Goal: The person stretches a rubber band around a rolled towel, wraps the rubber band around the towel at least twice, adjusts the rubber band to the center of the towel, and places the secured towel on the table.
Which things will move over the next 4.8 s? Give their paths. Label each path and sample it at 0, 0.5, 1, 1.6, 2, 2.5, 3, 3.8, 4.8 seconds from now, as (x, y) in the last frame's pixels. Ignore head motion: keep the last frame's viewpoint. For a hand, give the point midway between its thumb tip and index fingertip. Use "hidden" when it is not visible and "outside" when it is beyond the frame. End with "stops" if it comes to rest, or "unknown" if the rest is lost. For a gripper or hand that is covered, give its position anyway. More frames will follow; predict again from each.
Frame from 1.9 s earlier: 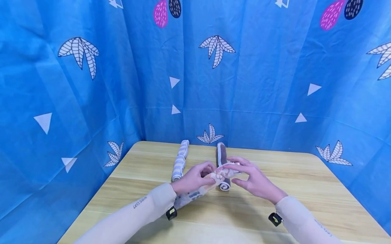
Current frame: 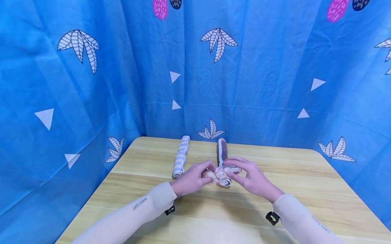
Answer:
white cartoon-print rolled towel: (211, 177) (211, 178) (215, 178) (216, 180) (212, 178) (209, 183) (209, 182) (219, 177) (218, 179)
left hand: (213, 177) (217, 177) (217, 180) (213, 186) (212, 180) (212, 177) (213, 176) (218, 180) (214, 184)

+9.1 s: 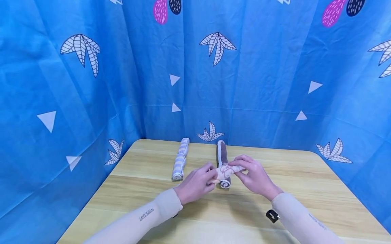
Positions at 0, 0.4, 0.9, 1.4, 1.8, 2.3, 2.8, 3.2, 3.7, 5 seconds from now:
left hand: (212, 183) (208, 183) (208, 176) (213, 179) (212, 179) (207, 182) (207, 176) (209, 175) stops

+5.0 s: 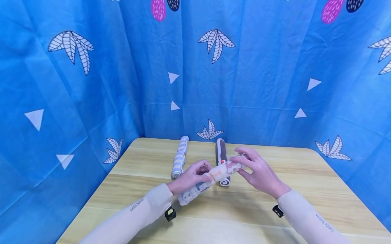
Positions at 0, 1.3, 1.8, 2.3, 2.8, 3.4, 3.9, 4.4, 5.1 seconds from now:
white cartoon-print rolled towel: (210, 178) (211, 174) (209, 169) (204, 160) (201, 160) (200, 161) (200, 161) (209, 144) (209, 144)
brown rolled towel with white trim: (222, 155) (222, 155) (222, 155) (222, 155) (222, 155) (222, 155) (222, 155) (222, 155) (231, 154)
thin tan rubber band: (211, 177) (211, 176) (210, 168) (204, 157) hidden hidden hidden hidden hidden
left hand: (210, 175) (210, 179) (209, 168) (200, 157) (198, 155) (195, 153) (195, 152) (206, 145) (222, 152)
right hand: (232, 167) (233, 163) (237, 156) (240, 161) (240, 164) (239, 169) (240, 168) (242, 168) (249, 168)

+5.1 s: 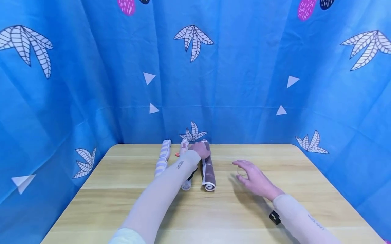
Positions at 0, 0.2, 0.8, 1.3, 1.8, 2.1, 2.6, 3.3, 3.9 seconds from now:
brown rolled towel with white trim: (208, 165) (210, 164) (210, 166) (213, 164) (210, 167) (205, 177) (197, 186) (195, 190) (197, 193)
left hand: (205, 154) (205, 151) (206, 149) (211, 146) (216, 141) (219, 151) (216, 167) (211, 181) (211, 184)
right hand: (232, 169) (234, 170) (236, 171) (233, 172) (234, 173) (232, 174) (231, 177) (238, 177) (235, 175)

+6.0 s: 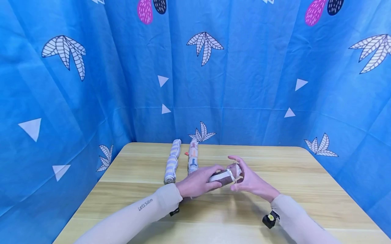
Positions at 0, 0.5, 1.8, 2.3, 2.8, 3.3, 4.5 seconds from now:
brown rolled towel with white trim: (212, 180) (215, 180) (204, 182) (208, 193) (208, 196) (203, 194) (198, 199)
thin tan rubber band: (238, 174) (231, 178) (219, 167) (229, 163) (229, 169) (222, 182) (228, 180)
left hand: (222, 178) (224, 178) (211, 161) (219, 172) (221, 176) (217, 181) (225, 185)
right hand: (227, 172) (219, 180) (218, 181) (234, 158) (227, 166) (220, 183) (225, 179)

